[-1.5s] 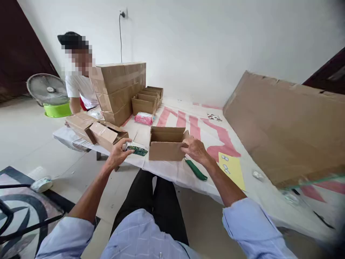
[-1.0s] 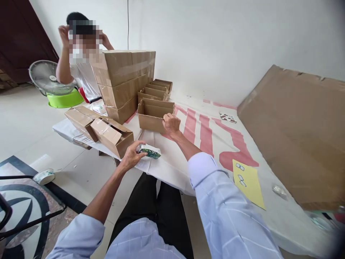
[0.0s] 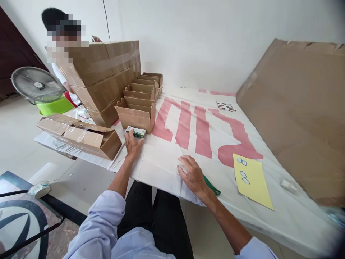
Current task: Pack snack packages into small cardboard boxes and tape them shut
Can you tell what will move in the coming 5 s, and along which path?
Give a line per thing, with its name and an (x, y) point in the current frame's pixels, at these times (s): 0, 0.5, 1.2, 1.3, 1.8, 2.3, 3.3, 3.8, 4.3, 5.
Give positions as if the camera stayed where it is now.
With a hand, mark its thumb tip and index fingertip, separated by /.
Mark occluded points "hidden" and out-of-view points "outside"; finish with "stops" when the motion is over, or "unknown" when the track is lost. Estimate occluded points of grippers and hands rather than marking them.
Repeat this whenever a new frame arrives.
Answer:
small green and white pack: (136, 132) (136, 128) (141, 120) (141, 119) stops
green utility knife: (209, 185) (201, 179) (200, 178) (199, 177) (197, 176) (212, 175) (216, 168) (181, 150) (196, 168) (209, 183)
small taped cardboard box: (93, 140) (93, 140) (93, 140) (93, 140) (93, 140) (93, 140) (136, 143) (161, 162) stops
left hand: (141, 139)/(134, 130) (142, 131)/(137, 127) (146, 123)/(140, 119) (147, 122)/(141, 118) (151, 121)/(147, 115) (115, 144)/(114, 138) (116, 137)/(115, 139) (142, 159)/(141, 155) (144, 162)/(143, 156) (145, 162)/(143, 156)
right hand: (180, 165)/(176, 160) (196, 175)/(192, 168) (196, 175)/(192, 169) (196, 175)/(193, 169) (196, 175)/(193, 168) (209, 174)/(206, 167) (216, 172)/(212, 167) (181, 153)/(176, 151) unknown

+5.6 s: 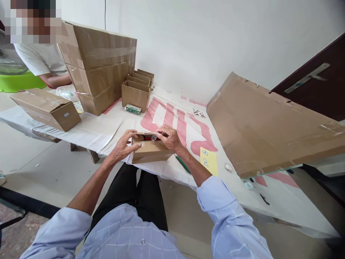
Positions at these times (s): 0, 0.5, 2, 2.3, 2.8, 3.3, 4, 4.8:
strip of clear tape: (154, 137) (158, 133) (189, 142) (187, 160) (235, 191) (232, 192) (221, 189) (154, 189)
crumpled ball of clear tape: (229, 168) (229, 168) (229, 168) (229, 168) (229, 168) (226, 169) (212, 179) (142, 193)
left hand: (141, 144)/(137, 140) (141, 145)/(138, 145) (138, 141)/(135, 139) (174, 160)/(173, 158) (209, 161)/(208, 160) (228, 169)/(228, 168) (216, 183)/(207, 174) (144, 199)/(147, 178)
right hand: (155, 132)/(153, 135) (158, 129)/(158, 133) (192, 137)/(191, 140) (190, 164)/(189, 164) (235, 186)/(232, 188) (237, 189)/(233, 190) (227, 189)/(224, 191) (154, 184)/(150, 185)

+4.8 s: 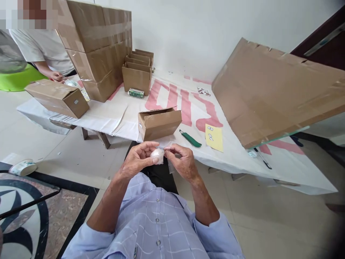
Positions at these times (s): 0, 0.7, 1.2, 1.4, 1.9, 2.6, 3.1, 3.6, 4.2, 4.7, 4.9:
strip of clear tape: (165, 157) (164, 161) (166, 172) (165, 169) (158, 160) (164, 170) (164, 166) (163, 166) hidden hidden hidden
crumpled ball of clear tape: (157, 155) (162, 169) (164, 165) (160, 159) (154, 152) (164, 164) (161, 164) (160, 167) (161, 169) stops
left hand: (159, 159)/(159, 146) (163, 175)/(166, 152) (166, 168)/(164, 158) (163, 161)/(159, 153) (159, 153)/(154, 146) (164, 167)/(169, 162) (162, 166)/(168, 162) (161, 168)/(168, 163) (165, 172)/(167, 168) (165, 174)/(167, 171) (165, 173)/(166, 170)
right hand: (165, 151)/(163, 153) (169, 157)/(162, 157) (167, 158)/(159, 160) (162, 161)/(158, 163) (158, 168)/(155, 176) (161, 171)/(158, 179) (162, 169)/(159, 177) (166, 164)/(161, 171) (163, 172)/(164, 167) (166, 168)/(166, 175) (167, 167)/(167, 174)

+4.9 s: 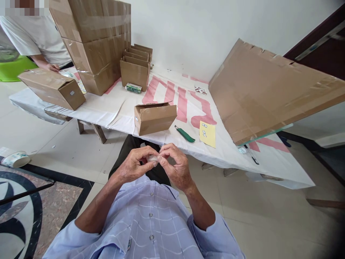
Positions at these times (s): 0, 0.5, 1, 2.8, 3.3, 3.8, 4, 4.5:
crumpled ball of clear tape: (153, 158) (153, 156) (156, 154) (233, 139) (234, 138) (232, 137) stops
left hand: (157, 161)/(159, 159) (157, 159)/(158, 154) (157, 159)/(161, 150) (141, 108)/(142, 112) (146, 121)/(143, 107) unknown
right hand: (159, 155)/(160, 161) (158, 152)/(162, 155) (155, 152)/(155, 154) (234, 140)/(232, 140) (238, 131)/(238, 134) (232, 132)/(232, 137) (232, 134)/(231, 136) (198, 113)/(195, 113)

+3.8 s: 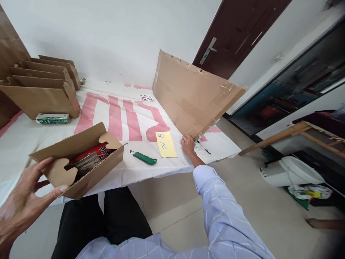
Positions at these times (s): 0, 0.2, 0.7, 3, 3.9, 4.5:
small taped cardboard box: (85, 161) (86, 161) (93, 160) hidden (94, 140) (94, 140)
red snack package: (89, 158) (89, 158) (89, 158) (118, 135) (76, 180) (68, 200)
right hand: (181, 135)/(183, 140) (182, 136)/(182, 139) (144, 132)/(143, 130) (142, 128)/(144, 131) (101, 175)/(101, 167) (89, 187)/(94, 192)

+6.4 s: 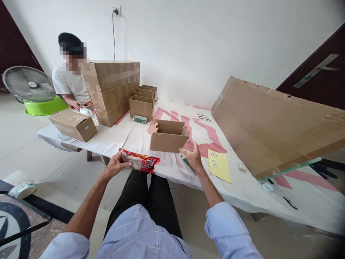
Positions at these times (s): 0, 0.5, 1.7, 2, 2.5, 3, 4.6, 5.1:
small taped cardboard box: (169, 137) (160, 136) (137, 119) (142, 109) stops
red snack package: (140, 161) (137, 160) (134, 125) (135, 126) (135, 124) (139, 118) (140, 116) (140, 116)
left hand: (134, 164)/(131, 158) (129, 165)/(127, 161) (130, 127)/(128, 124) (130, 128)/(122, 122) (140, 131)/(133, 125) (143, 123)/(136, 118) (67, 116)/(58, 115) unknown
right hand: (179, 148)/(188, 139) (168, 149)/(175, 129) (146, 125)/(152, 115) (154, 140)/(154, 134) (153, 158)/(152, 155) (152, 158)/(152, 156) (184, 161)/(183, 157) (184, 162)/(183, 158)

